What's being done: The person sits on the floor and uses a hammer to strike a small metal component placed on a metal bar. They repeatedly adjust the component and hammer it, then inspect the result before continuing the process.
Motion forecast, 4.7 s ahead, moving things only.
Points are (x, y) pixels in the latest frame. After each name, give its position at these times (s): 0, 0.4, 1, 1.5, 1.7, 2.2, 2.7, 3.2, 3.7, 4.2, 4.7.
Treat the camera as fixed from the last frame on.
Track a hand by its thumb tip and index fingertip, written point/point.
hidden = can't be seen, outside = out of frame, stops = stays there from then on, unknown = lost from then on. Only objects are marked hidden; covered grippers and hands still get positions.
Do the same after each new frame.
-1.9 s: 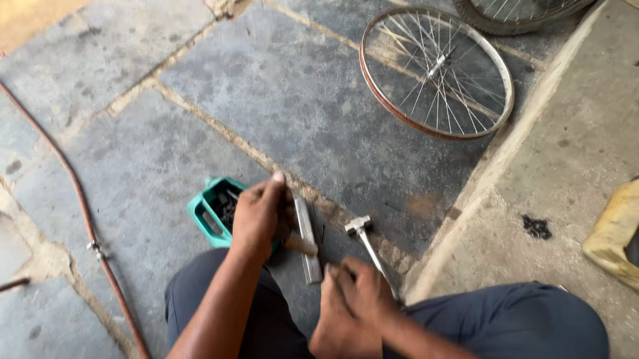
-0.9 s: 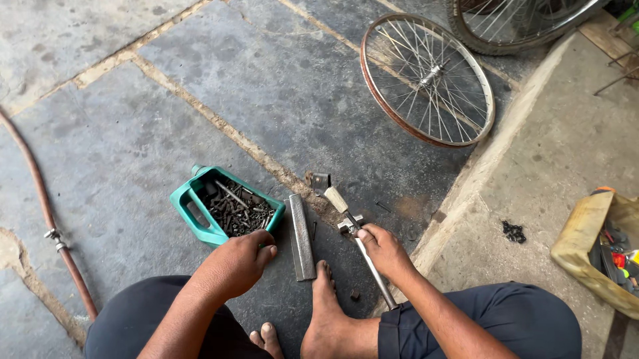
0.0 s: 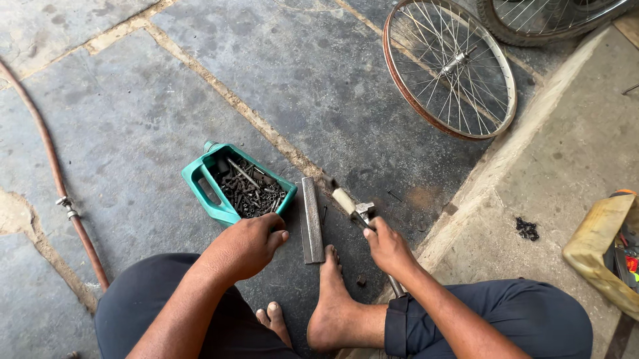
metal rod with cream sleeve and U-bracket: (351, 209) (357, 199) (361, 216) (353, 222) (348, 211) (355, 223) (346, 207) (349, 223) (331, 221) (292, 223) (295, 234)
steel hammer: (378, 242) (378, 242) (378, 242) (378, 242) (378, 242) (378, 242) (378, 242) (378, 242) (378, 242) (374, 241) (361, 231)
left hand: (285, 234)/(281, 231) (285, 234)/(280, 230) (289, 234)/(284, 230) (287, 235)/(283, 229) (287, 238)/(283, 233) (287, 235)/(282, 232) (313, 256)/(305, 250) (296, 267)/(287, 258) (320, 239)/(305, 228) (299, 221)/(293, 221) (300, 234)/(293, 231)
right hand: (366, 231)/(371, 231) (369, 209)/(366, 214) (370, 222)/(378, 227) (366, 230)/(373, 230) (365, 222)/(371, 222) (374, 235)/(381, 234) (359, 228)/(359, 231) (367, 238)/(372, 239) (351, 249)/(351, 230) (366, 228)/(375, 219) (353, 238)/(358, 226)

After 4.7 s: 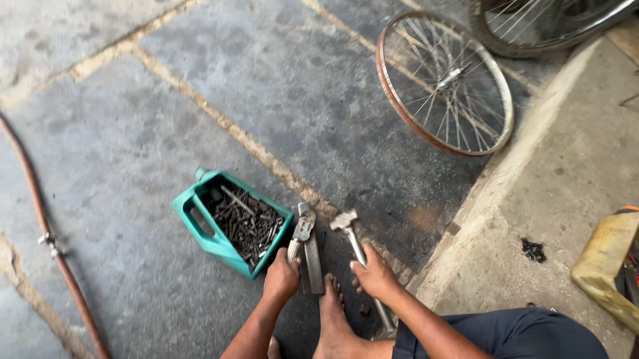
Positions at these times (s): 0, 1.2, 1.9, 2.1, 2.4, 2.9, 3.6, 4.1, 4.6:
metal rod with cream sleeve and U-bracket: (293, 257) (296, 256) (298, 252) (297, 251) (297, 256) (285, 263) (288, 260) (290, 260) (310, 260)
steel hammer: (360, 254) (353, 248) (367, 241) (385, 259) (381, 263) (382, 259) (343, 264) (348, 266) (390, 265)
left hand: (298, 258)/(290, 254) (301, 253)/(289, 244) (304, 247)/(295, 244) (299, 246)/(305, 250) (299, 246)/(306, 249) (289, 263)/(280, 257) (292, 260)/(285, 254) (295, 263)/(287, 257) (314, 249)/(323, 250)
right hand: (353, 261)/(357, 249) (344, 248)/(354, 234) (359, 239)/(371, 233) (369, 244)/(370, 250) (379, 260)/(384, 253) (369, 253)/(379, 246) (338, 255)/(342, 238) (337, 255)/(339, 244) (377, 229)/(383, 217)

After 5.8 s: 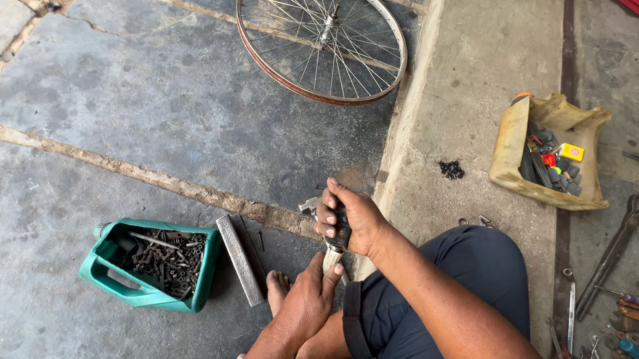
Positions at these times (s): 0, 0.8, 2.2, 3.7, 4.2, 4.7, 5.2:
metal rod with cream sleeve and U-bracket: (327, 268) (324, 279) (304, 293) (327, 285) (332, 284) (338, 294) (324, 300)
left hand: (339, 266)/(327, 259) (336, 277)/(330, 270) (324, 298)/(305, 278) (344, 291)/(333, 280) (349, 286)/(341, 277) (351, 306)/(342, 290) (336, 311)/(327, 300)
right hand: (333, 176)/(334, 203) (328, 191)/(305, 203) (302, 247)/(299, 263) (322, 194)/(326, 218) (340, 184)/(331, 210) (334, 192)/(348, 223) (315, 219)/(319, 246)

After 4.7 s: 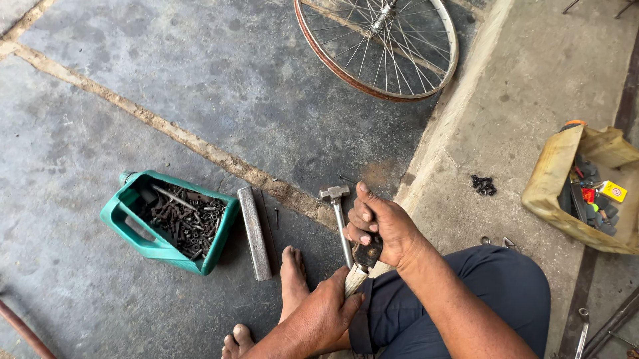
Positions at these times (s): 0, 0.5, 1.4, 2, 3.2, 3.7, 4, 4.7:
metal rod with cream sleeve and U-bracket: (349, 286) (334, 289) (316, 284) (305, 271) (242, 256) (256, 254) (261, 252) (261, 253)
steel hammer: (342, 228) (342, 228) (342, 228) (342, 228) (350, 220) (291, 239) (297, 236) (331, 224)
left hand: (359, 301)/(352, 283) (342, 302)/(335, 289) (320, 293)/(315, 283) (315, 279)/(304, 261) (253, 251)/(249, 234) (267, 254)/(261, 240) stops
right hand: (365, 184)/(373, 218) (342, 207)/(339, 235) (361, 176)/(325, 180) (317, 238)/(308, 226) (346, 216)/(353, 208) (287, 240)/(290, 225) (293, 237)/(299, 226) (312, 217)/(318, 211)

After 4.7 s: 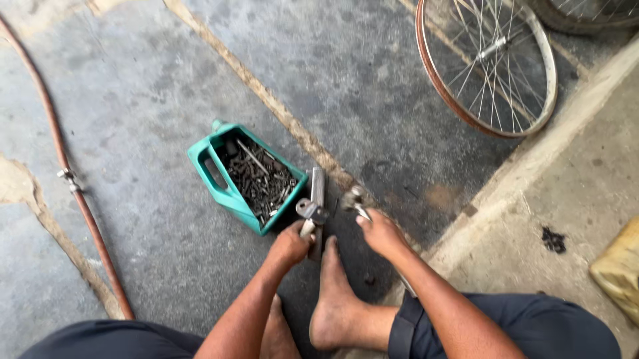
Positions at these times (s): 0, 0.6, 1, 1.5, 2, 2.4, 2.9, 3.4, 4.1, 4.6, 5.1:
metal rod with cream sleeve and U-bracket: (303, 234) (366, 253) (376, 258) (389, 207) (452, 245) (422, 240) (466, 204) (521, 196) (548, 290) (564, 295) (564, 295)
left hand: (312, 236)/(307, 223) (370, 260)/(356, 247) (373, 251)/(371, 229) (404, 227)/(395, 218) (411, 236)/(418, 242) (403, 248)/(413, 250) (381, 246)/(379, 243) (372, 246)/(367, 240) (314, 221)/(310, 215) (329, 216)/(327, 210) (328, 197)/(335, 193)
right hand: (359, 217)/(366, 213) (404, 202)/(365, 222) (385, 220)/(362, 220) (449, 189)/(420, 198) (469, 192)/(457, 184) (463, 188)/(434, 188) (441, 192)/(440, 173) (479, 179)/(485, 152) (550, 276)/(550, 264) (393, 189)/(392, 179) (357, 273)/(350, 265)

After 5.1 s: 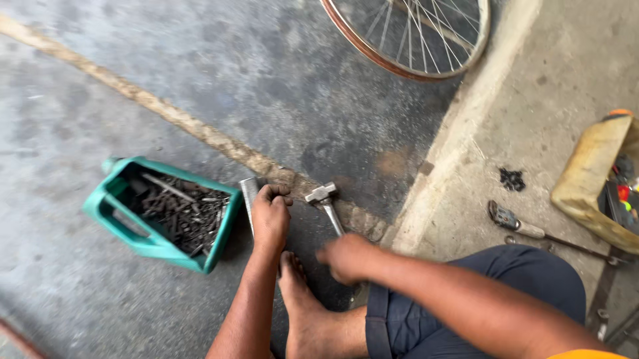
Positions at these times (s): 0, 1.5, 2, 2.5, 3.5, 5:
teal cut-open jug of bolts: (167, 212) (172, 209) (176, 206) (193, 182) (319, 194) (325, 212)
left hand: (281, 200)/(288, 193) (133, 202)/(115, 208) (183, 231)/(127, 248) (194, 220)/(143, 219) (313, 229)/(260, 207) (329, 193)/(334, 192)
right hand: (338, 268)/(329, 261) (357, 232)/(353, 211) (351, 234)/(348, 214) (342, 209)/(338, 194) (362, 188)/(362, 182) (347, 205)/(353, 190)

